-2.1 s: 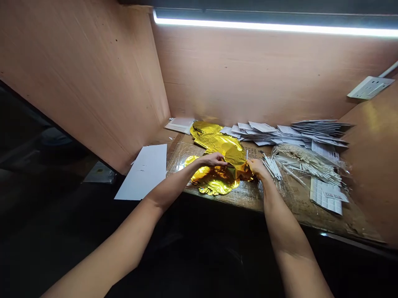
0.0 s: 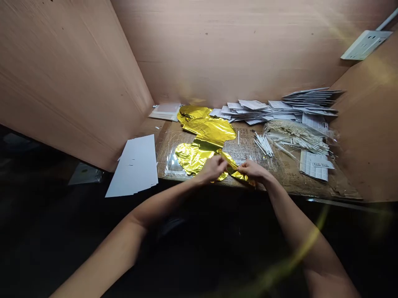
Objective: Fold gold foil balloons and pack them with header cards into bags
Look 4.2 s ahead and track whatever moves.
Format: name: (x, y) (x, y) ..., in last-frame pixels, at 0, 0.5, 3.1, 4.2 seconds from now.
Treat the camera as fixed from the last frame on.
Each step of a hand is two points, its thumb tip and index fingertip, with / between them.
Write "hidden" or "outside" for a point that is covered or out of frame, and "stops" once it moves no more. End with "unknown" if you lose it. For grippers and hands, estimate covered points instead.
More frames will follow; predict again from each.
gold foil balloon: (233, 167) (225, 194) hidden hidden
white printed header card: (135, 166) (135, 166) (230, 207) (202, 162)
thin white straw: (238, 137) (238, 137) (238, 137) (214, 152)
left hand: (229, 162)/(227, 167) (223, 190)/(224, 191) (213, 190)/(209, 195) (191, 143)/(191, 149)
right hand: (232, 169)/(244, 173) (229, 190)/(227, 188) (213, 194)/(223, 195) (217, 154)/(222, 162)

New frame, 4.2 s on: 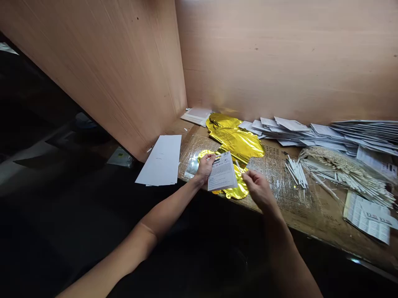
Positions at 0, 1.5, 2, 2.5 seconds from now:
white printed header card: (222, 173) (242, 190) (237, 222) (236, 215)
right hand: (243, 171)/(246, 180) (253, 188)/(249, 185) (243, 211)/(238, 211) (244, 209)/(246, 197)

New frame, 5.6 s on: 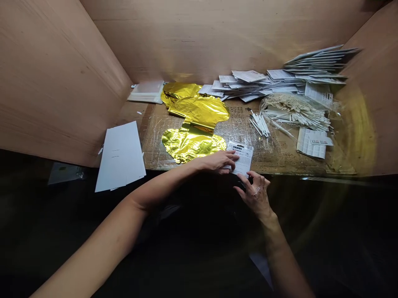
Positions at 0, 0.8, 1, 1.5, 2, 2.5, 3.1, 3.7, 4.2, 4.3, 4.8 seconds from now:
white printed header card: (240, 160) (263, 104) (259, 51) hidden hidden hidden hidden hidden hidden hidden hidden
clear plastic bag: (240, 161) (264, 103) (259, 51) hidden hidden hidden hidden hidden hidden hidden hidden
gold foil balloon: (193, 145) (193, 145) (193, 145) (197, 143) (209, 130) (239, 138) (228, 153) (228, 151) (224, 185) (223, 188) (215, 181)
left hand: (229, 174)/(232, 174) (219, 166)/(222, 166) (196, 145)/(199, 145) (196, 123)/(193, 120) (211, 106)/(208, 94) (219, 158)/(224, 159) (226, 170)/(231, 161) (225, 141)/(223, 143) (225, 178)/(225, 182) (224, 181)/(227, 180) (216, 181)/(213, 165)
right hand: (238, 183)/(238, 176) (268, 114)/(269, 121) (233, 96)/(239, 107) (212, 120)/(219, 128) (227, 107)/(232, 113) (252, 163)/(248, 163) (242, 160)/(239, 161) (237, 148)/(246, 150) (229, 182)/(231, 180) (227, 180)/(225, 176) (222, 177)/(220, 168)

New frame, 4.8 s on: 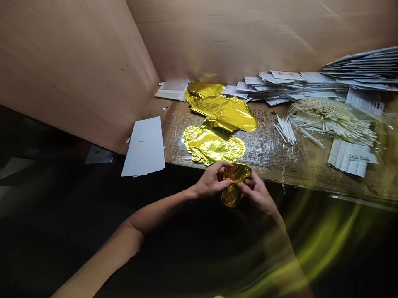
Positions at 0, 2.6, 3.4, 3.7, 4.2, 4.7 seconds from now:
white printed header card: (145, 147) (235, 188) (223, 161) (221, 156) (225, 170) (220, 173)
thin white straw: hidden hidden (279, 126) (251, 139) hidden hidden
left hand: (234, 183)/(232, 167) (219, 163)/(213, 176) (224, 152)/(217, 145) (219, 147)/(212, 141) (223, 162)/(214, 149) (179, 143)/(171, 143)
right hand: (240, 179)/(238, 171) (225, 174)/(231, 178) (279, 131)/(281, 132) (251, 141)/(252, 150) (235, 157)/(225, 161) (224, 168)/(221, 165)

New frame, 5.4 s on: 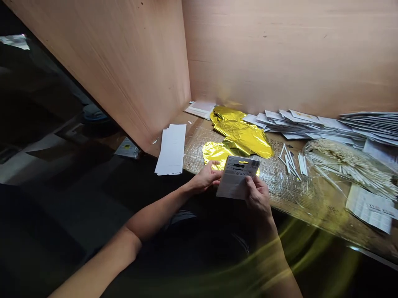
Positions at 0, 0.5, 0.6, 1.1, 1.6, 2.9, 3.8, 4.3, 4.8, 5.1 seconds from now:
white printed header card: (238, 178) (234, 210) (241, 204) (240, 194) (245, 186) (270, 195) (269, 189) (272, 179) (271, 186) (270, 190)
clear plastic bag: hidden (235, 213) (242, 208) (240, 198) (245, 188) (270, 197) (268, 191) (272, 181) (271, 187) (270, 191)
left hand: (228, 175)/(225, 175) (240, 170)/(236, 175) (240, 173)/(238, 179) (240, 181)/(240, 183) (247, 174)/(246, 174) (265, 200)/(262, 185) (265, 201)/(264, 196) unknown
right hand: (246, 175)/(240, 172) (244, 200)/(237, 201) (247, 195)/(242, 197) (249, 188)/(249, 187) (246, 198)/(245, 207) (268, 210)/(262, 214) (265, 208)/(263, 216) (265, 201)/(257, 198) (310, 218)/(307, 213) (269, 211)/(268, 211)

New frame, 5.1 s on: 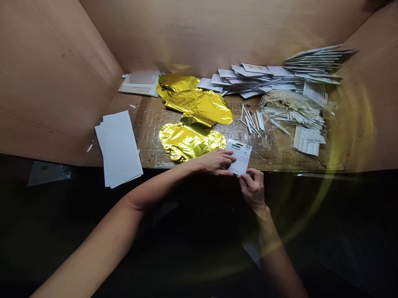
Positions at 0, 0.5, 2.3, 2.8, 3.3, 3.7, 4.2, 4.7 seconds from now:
white printed header card: (238, 157) (251, 131) hidden hidden hidden hidden hidden hidden
clear plastic bag: (238, 158) (251, 131) hidden hidden hidden hidden hidden hidden
bunch of clear plastic bags: hidden (128, 75) (134, 86) (149, 150) (151, 140) stops
gold foil balloon: (190, 142) (190, 142) (190, 142) (190, 142) (196, 145) (207, 144) (211, 139) (221, 118)
left hand: (229, 173)/(228, 171) (217, 159)/(224, 153) (131, 142)/(129, 140) (121, 137)/(127, 140) (183, 144)/(185, 146) (200, 130)/(202, 122) (214, 121)/(222, 111) (237, 82)/(236, 86)
right hand: (240, 176)/(240, 176) (257, 140)/(265, 145) (141, 80)/(141, 77) (163, 139)/(152, 144) (202, 154)/(210, 158) (218, 132)/(221, 141) (221, 120)/(225, 123) (241, 100)/(260, 78)

